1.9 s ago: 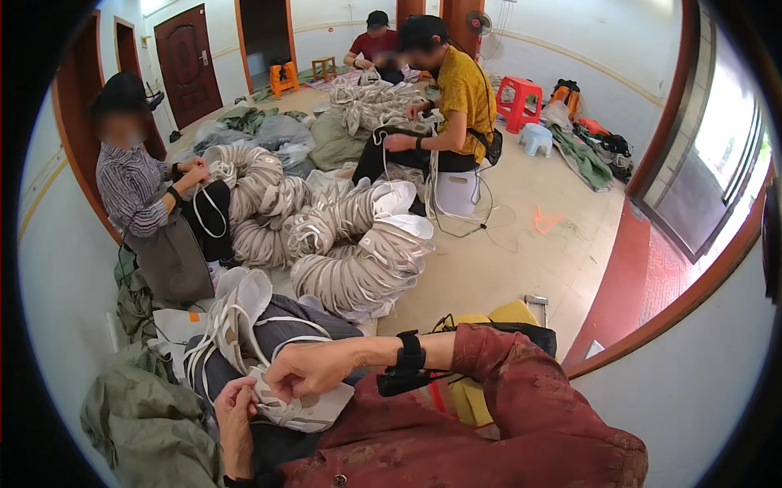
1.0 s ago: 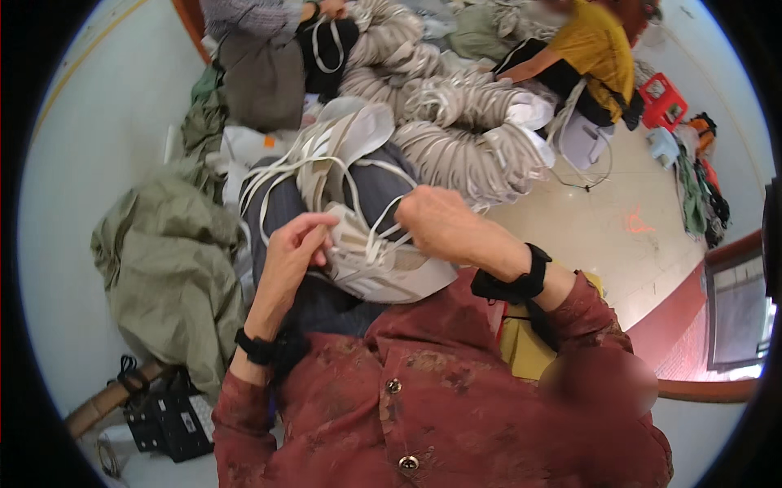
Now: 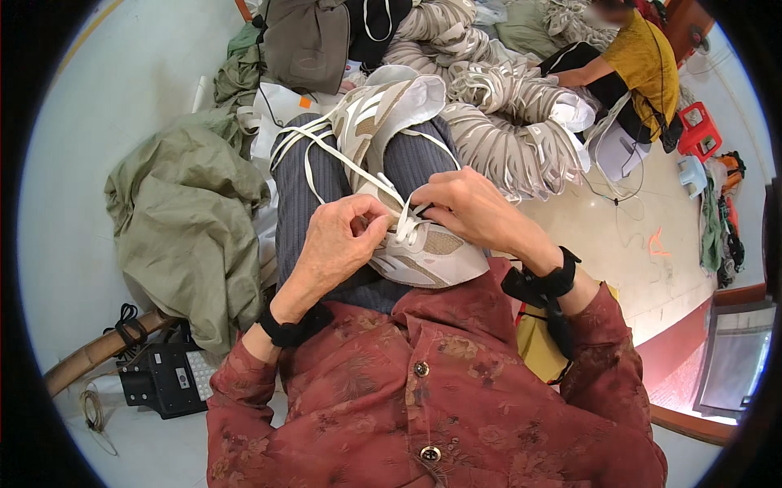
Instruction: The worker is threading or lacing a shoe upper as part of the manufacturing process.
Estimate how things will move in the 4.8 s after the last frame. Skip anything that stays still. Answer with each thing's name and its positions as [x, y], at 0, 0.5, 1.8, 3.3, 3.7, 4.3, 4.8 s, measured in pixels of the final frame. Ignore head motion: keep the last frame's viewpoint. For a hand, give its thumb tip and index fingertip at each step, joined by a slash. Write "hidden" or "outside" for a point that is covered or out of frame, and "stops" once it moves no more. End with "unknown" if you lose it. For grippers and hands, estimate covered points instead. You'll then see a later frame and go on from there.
white and beige shoe upper: [424, 250] [421, 252] [421, 249] [418, 251] [415, 260] [397, 258] [421, 246]
white shoelace: [407, 220] [445, 205] [469, 194] [404, 226] [381, 229] [392, 228] [437, 203]
left hand: [384, 221]/[384, 221] [386, 234]/[376, 239] [387, 232]/[373, 237] [373, 231]/[378, 235] [371, 230]/[381, 226] [374, 236]/[379, 237] [373, 228]/[378, 235]
right hand: [432, 212]/[424, 206] [512, 149]/[514, 151] [544, 152]/[543, 153] [431, 208]/[420, 196] [408, 251]/[397, 245] [408, 277]/[405, 269] [532, 154]/[507, 137]

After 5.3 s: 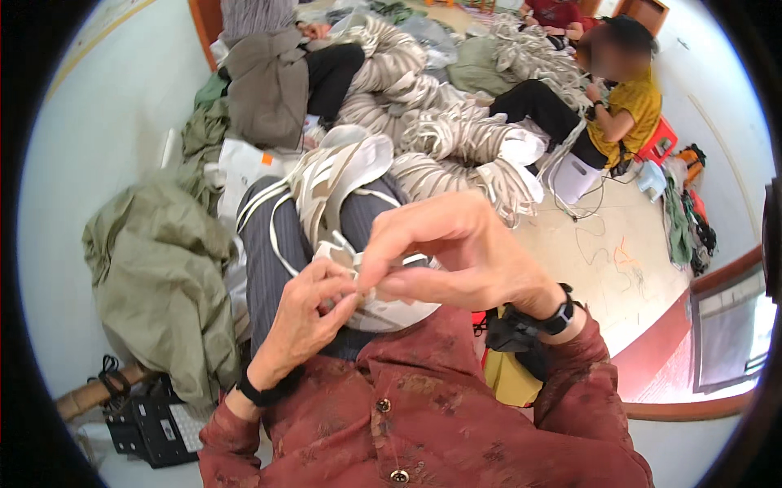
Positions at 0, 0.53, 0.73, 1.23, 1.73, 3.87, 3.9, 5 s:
white and beige shoe upper: [385, 307] [371, 299] [358, 263] [420, 279] [392, 295] [379, 299] [379, 300] [369, 294]
white shoelace: [367, 290] [319, 266] [228, 300] [244, 277] [366, 218] [361, 262] [361, 264] [341, 265]
left hand: [353, 297]/[357, 286] [272, 283]/[281, 303] [80, 304]/[102, 286] [79, 241]/[98, 248] [311, 252]/[326, 242] [332, 265]/[341, 258] [327, 261]/[336, 254] [405, 405]/[413, 389]
right hand: [393, 285]/[373, 279] [371, 272]/[363, 261] [342, 313]/[332, 297] [313, 354]/[330, 365] [427, 137]/[421, 123] [382, 247]/[370, 239] [382, 255]/[371, 247] [372, 269]/[361, 249]

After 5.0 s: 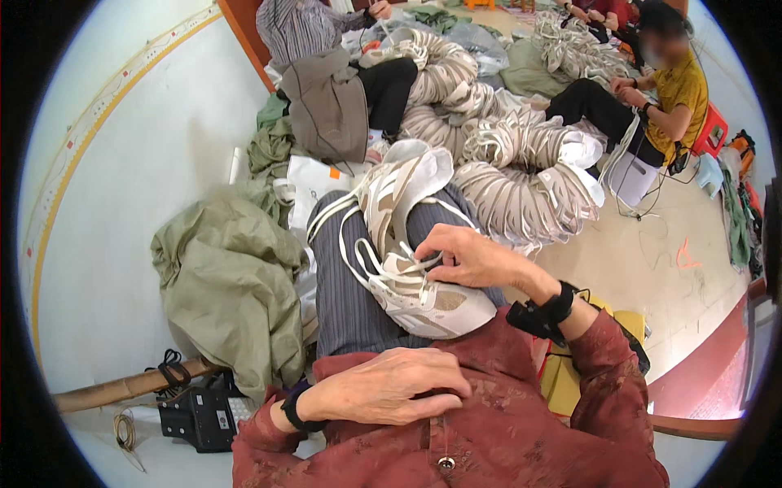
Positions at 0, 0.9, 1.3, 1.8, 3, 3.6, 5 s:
left hand: [454, 405]/[464, 390] [544, 456]/[548, 440] [531, 447]/[528, 431] [535, 447]/[535, 421] [541, 452]/[549, 437] [555, 440]/[557, 429] [361, 312]/[366, 324]
right hand: [435, 278]/[424, 259] [429, 286]/[420, 288] [426, 284]/[418, 289] [423, 283]/[415, 287] [425, 276]/[416, 279] [426, 275]/[416, 278] [403, 258]/[399, 260]

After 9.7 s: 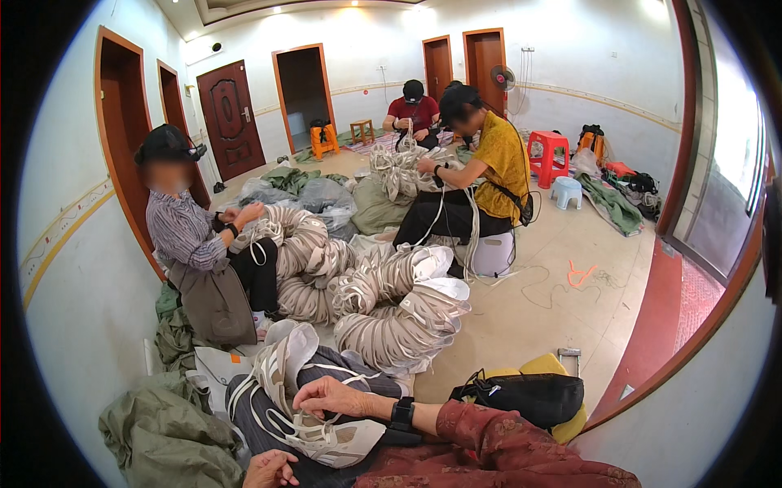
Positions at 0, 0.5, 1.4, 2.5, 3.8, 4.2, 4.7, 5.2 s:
white and beige shoe upper: hidden hidden [328, 438] [302, 407] [304, 386] [294, 377] [286, 374] [286, 375]
white shoelace: hidden hidden [303, 426] [274, 421] [272, 407] hidden hidden hidden
nested stack of laced shoe uppers: [285, 359] [285, 359] [285, 359] [285, 359] [285, 359] [278, 375] [274, 378] [273, 381]

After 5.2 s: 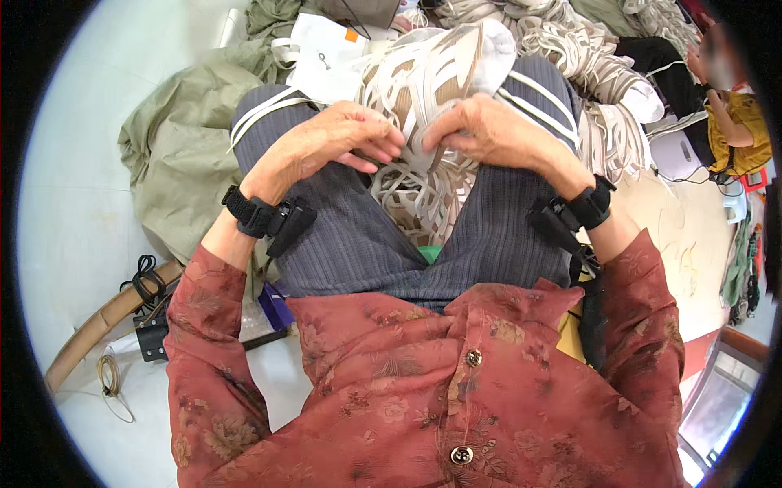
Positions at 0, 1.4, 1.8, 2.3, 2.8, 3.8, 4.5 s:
white and beige shoe upper: [442, 85] [446, 85] [447, 74] [448, 63] hidden hidden hidden
nested stack of laced shoe uppers: [413, 83] [418, 80] [414, 72] [418, 58] [437, 38] outside outside
tied bundle of shoe uppers: [415, 201] [416, 219] [421, 204] [421, 175] [408, 123] [440, 117] [442, 113]
left hand: [394, 121]/[401, 138] [393, 209]/[387, 201] [405, 180]/[397, 187] [390, 132]/[391, 137] [355, 57]/[365, 73] [389, 92]/[399, 97] [405, 46]/[414, 76]
right hand: [447, 146]/[431, 144] [468, 122]/[438, 116] [461, 109]/[440, 99] [476, 55]/[457, 48] [503, 25]/[476, 8] [489, 61]/[479, 54] [471, 57]/[463, 30]

